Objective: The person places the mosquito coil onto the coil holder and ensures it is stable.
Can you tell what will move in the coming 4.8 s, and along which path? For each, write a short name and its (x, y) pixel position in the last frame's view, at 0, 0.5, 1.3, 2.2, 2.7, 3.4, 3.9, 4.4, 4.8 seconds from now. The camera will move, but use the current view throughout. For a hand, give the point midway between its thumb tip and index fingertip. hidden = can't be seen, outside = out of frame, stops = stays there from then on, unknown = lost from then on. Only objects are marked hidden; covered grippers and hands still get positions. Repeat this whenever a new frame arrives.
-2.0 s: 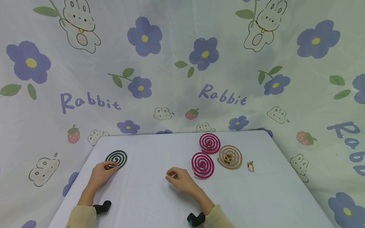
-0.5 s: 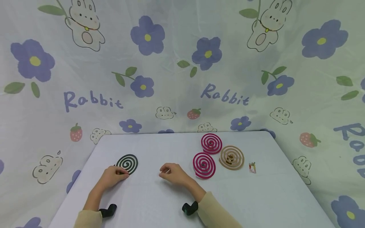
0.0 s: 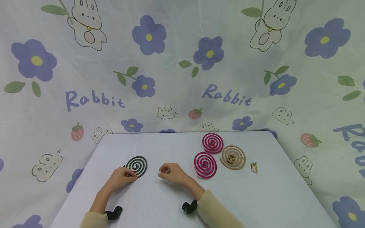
dark green mosquito coil: (136, 167) (141, 168) (141, 169) (141, 168) (149, 165) (163, 161) (175, 155) (186, 156) (196, 156)
left hand: (131, 180) (135, 183) (124, 172) (127, 169) (135, 164) (153, 159) (164, 154) (177, 154) (187, 153)
right hand: (155, 176) (152, 175) (146, 170) (145, 171) (151, 163) (163, 157) (173, 155) (184, 153) (195, 152)

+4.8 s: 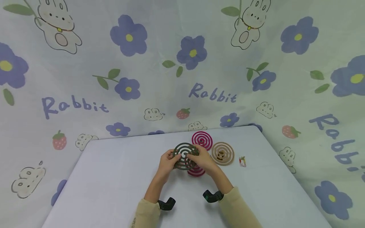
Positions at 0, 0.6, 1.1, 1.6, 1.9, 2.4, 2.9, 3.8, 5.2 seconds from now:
dark green mosquito coil: (185, 156) (198, 156) (209, 157) (218, 156) (223, 153) (229, 154) (237, 151) (243, 150) (245, 156)
left hand: (176, 154) (190, 153) (201, 155) (211, 155) (217, 152) (223, 153) (230, 150) (237, 149) (239, 158)
right hand: (184, 152) (199, 152) (210, 153) (219, 152) (226, 150) (232, 150) (237, 150) (245, 148) (246, 153)

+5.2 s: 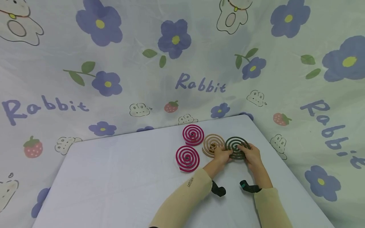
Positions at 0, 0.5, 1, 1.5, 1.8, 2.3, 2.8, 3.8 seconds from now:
left hand: (231, 150) (230, 150) (230, 150) (230, 149) (230, 149) (230, 149) (231, 152) (224, 164)

